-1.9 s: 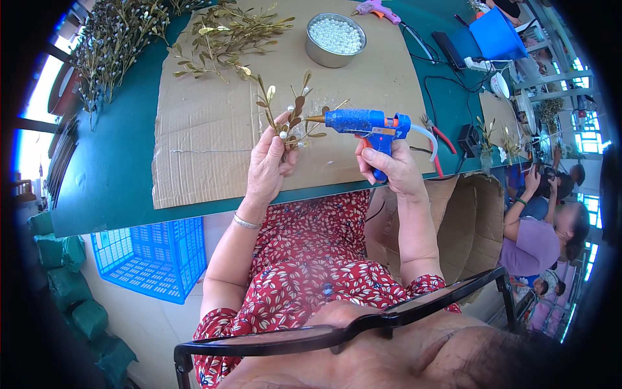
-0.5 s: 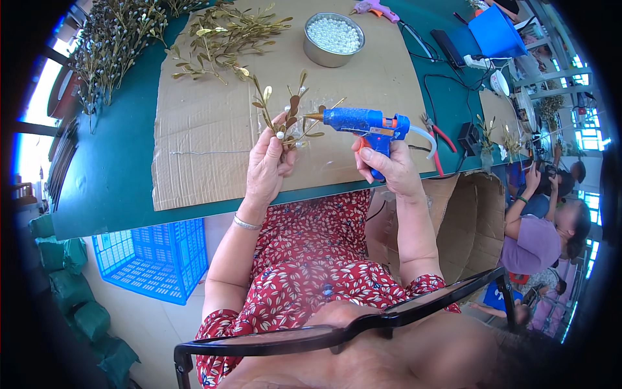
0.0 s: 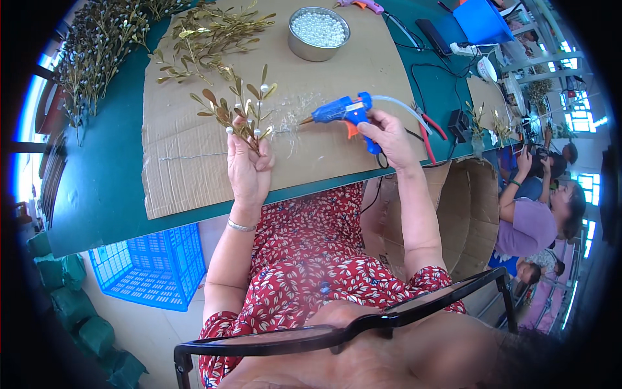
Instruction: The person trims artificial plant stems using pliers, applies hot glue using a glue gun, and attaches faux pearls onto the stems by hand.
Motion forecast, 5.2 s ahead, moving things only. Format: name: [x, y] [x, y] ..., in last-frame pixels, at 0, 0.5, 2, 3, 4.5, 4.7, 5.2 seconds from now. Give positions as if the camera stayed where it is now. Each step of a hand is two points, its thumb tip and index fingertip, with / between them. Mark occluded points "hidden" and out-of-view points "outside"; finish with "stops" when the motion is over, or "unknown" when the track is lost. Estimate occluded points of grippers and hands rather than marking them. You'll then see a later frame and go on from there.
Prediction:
gold leafy sprig with pearls: [244, 113] [256, 116] [267, 117] [266, 118] [283, 123] stops
blue hot glue gun: [348, 112] [328, 108] stops
white faux pearl: hidden hidden [337, 116] [323, 124] [303, 127] stops
left hand: [234, 135]/[243, 116] [243, 137]/[253, 119] [254, 138]/[258, 118] [254, 137]/[261, 118] [273, 141]/[276, 120] [273, 141]/[276, 119] unknown
right hand: [361, 123]/[356, 113] [348, 61]/[351, 56] [340, 118]/[331, 109] [333, 125]/[326, 120] [306, 135]/[307, 121] stops

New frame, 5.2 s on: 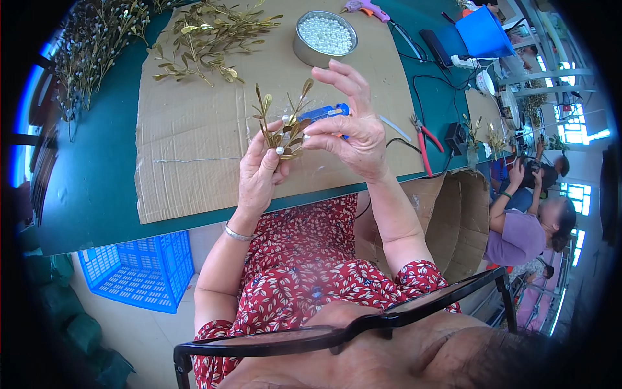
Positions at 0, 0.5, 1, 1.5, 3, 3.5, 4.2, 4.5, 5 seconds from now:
gold leafy sprig with pearls: [284, 128] [285, 127] [267, 119] [266, 114] [266, 107] [277, 115] [284, 118] stops
blue hot glue gun: [327, 114] [327, 114] [327, 114] [327, 114] [404, 147] [396, 156] [392, 147] stops
white faux pearl: [306, 137] [302, 134] [300, 111] [295, 104] hidden hidden hidden hidden hidden
right hand: [307, 147]/[310, 132] [311, 146]/[314, 125] [440, 95]/[421, 79] [440, 106]/[423, 92] [388, 171]/[386, 155] [379, 180]/[377, 166] [382, 169]/[378, 157] stops

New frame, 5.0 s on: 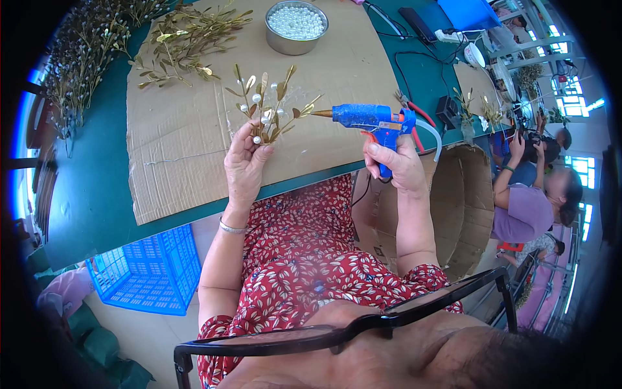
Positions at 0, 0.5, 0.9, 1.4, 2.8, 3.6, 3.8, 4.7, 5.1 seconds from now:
gold leafy sprig with pearls: [267, 111] [267, 109] [267, 109] [265, 109] [242, 107] [264, 115] stops
blue hot glue gun: [374, 121] [378, 119] [374, 119] [370, 120] [311, 97] stops
left hand: [270, 145]/[256, 119] [270, 145]/[256, 119] [270, 143]/[254, 116] [267, 141]/[252, 116] [256, 141]/[239, 118] [270, 149]/[252, 123] [271, 146]/[254, 121] stops
right hand: [371, 145]/[364, 137] [374, 144]/[365, 134] [371, 143]/[362, 134] [369, 145]/[360, 133] [300, 30]/[299, 25] [317, 117]/[317, 104] [318, 113]/[319, 102] [315, 112]/[317, 101] [312, 115]/[312, 102]

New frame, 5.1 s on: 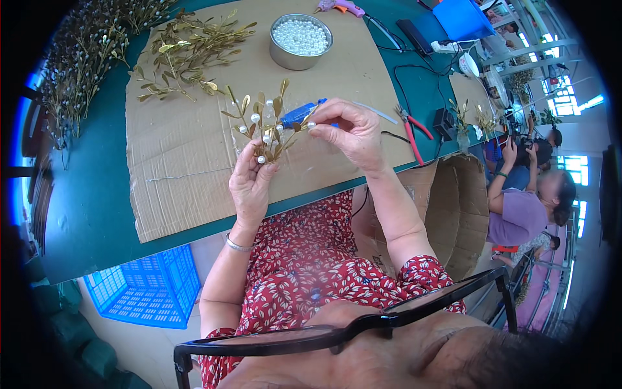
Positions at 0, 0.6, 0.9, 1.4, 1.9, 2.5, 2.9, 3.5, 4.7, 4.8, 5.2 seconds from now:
gold leafy sprig with pearls: [266, 129] [265, 125] [257, 114] [248, 117] [244, 125] [236, 119] [246, 125] [201, 129] [162, 151] [159, 148] [187, 96]
white faux pearl: [311, 125] [309, 125] [293, 92] [292, 79] [276, 85] hidden hidden hidden hidden hidden hidden
left hand: [274, 164]/[258, 139] [269, 161]/[254, 138] [267, 155]/[246, 126] [266, 161]/[227, 134] [255, 162]/[235, 155] [256, 162]/[237, 153] [258, 161]/[241, 153] [207, 177]/[225, 147] [195, 210]/[207, 167] [190, 210]/[202, 166] [201, 155]/[201, 130]
right hand: [312, 134]/[313, 121] [310, 134]/[311, 120] [320, 139]/[320, 127] [284, 168]/[276, 156] [273, 167]/[267, 157] [275, 150]/[277, 139] [282, 119]/[281, 119] [390, 124]/[374, 149] [375, 155]/[375, 162] [390, 151]/[388, 155] [389, 142]/[388, 142]

